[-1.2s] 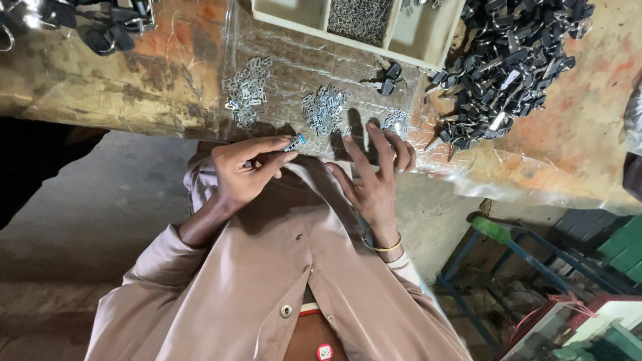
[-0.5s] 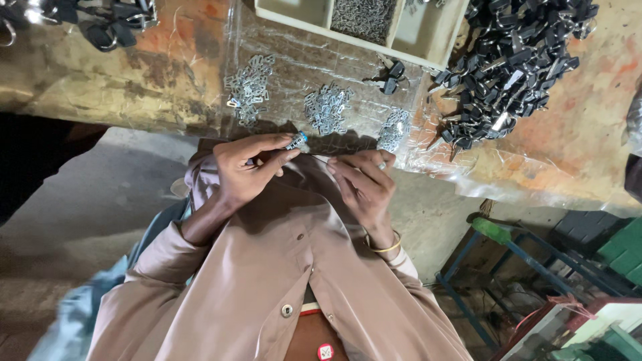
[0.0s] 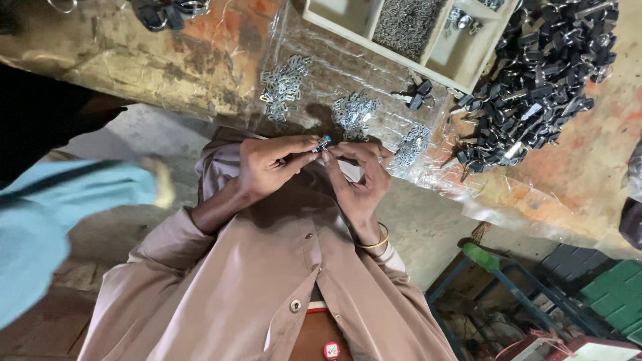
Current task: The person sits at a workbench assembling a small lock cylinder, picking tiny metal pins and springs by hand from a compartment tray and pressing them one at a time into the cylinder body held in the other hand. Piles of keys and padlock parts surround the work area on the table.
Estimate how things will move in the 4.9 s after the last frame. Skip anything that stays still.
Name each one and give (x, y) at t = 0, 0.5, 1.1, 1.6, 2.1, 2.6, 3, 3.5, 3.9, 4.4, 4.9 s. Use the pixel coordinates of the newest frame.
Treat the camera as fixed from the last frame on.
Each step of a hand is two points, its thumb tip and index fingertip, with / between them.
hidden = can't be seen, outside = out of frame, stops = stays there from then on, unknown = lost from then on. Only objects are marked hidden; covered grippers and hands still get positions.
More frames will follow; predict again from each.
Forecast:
small lock cylinder with blue end: (321, 143) (280, 133) (307, 143) (313, 143) (315, 143) (317, 143) (327, 155) (319, 150) (318, 149) (321, 146) (325, 146)
left hand: (312, 155)/(311, 141) (277, 147)/(271, 132) (299, 153)/(297, 140) (304, 152)/(304, 138) (306, 155)/(306, 139) (305, 153)/(307, 141) (317, 164)/(316, 152) (312, 159)/(308, 144) (310, 158)/(308, 144) (312, 156)/(311, 142) (308, 158)/(314, 145)
right hand: (327, 156)/(342, 147) (304, 136)/(306, 105) (326, 160)/(329, 151) (325, 161)/(335, 150) (328, 161)/(329, 152) (321, 155)/(340, 139) (363, 166)/(368, 154) (366, 172)/(391, 152) (377, 180)/(376, 169) (339, 163)/(340, 153) (326, 160)/(338, 152)

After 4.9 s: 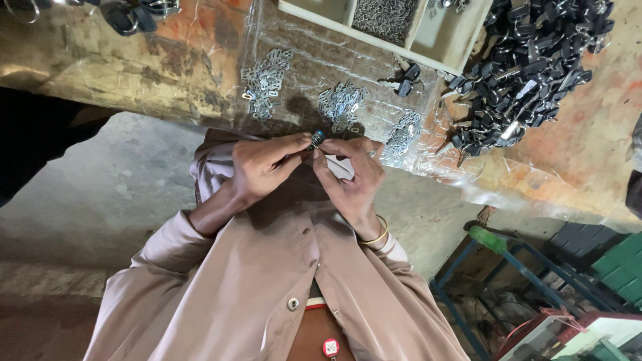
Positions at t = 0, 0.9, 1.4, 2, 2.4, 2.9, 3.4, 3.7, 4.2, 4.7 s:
small lock cylinder with blue end: (316, 139) (311, 149) (313, 152) (315, 158) (316, 165) hidden hidden hidden hidden hidden
black-headed keys on a ring: (405, 79) (412, 115) (349, 164) (354, 167) (337, 169) hidden hidden hidden hidden hidden
black-headed keys on a ring: hidden hidden hidden hidden hidden hidden (468, 89) (465, 102) (477, 94) (431, 84)
left hand: (300, 153)/(305, 139) (308, 159)/(311, 143) (308, 151)/(286, 148) (308, 157)/(275, 154) (307, 162)/(272, 157) (305, 165)/(303, 153) (246, 85)/(241, 65) (241, 109)/(240, 86) (289, 117)/(292, 102) outside
right hand: (318, 153)/(329, 145) (406, 120)/(424, 114) (343, 170)/(352, 159) (344, 178)/(356, 167) (321, 179)/(328, 167) outside (468, 83)/(472, 61) (457, 100)/(465, 86) (471, 87)/(485, 80) (424, 86)/(435, 80)

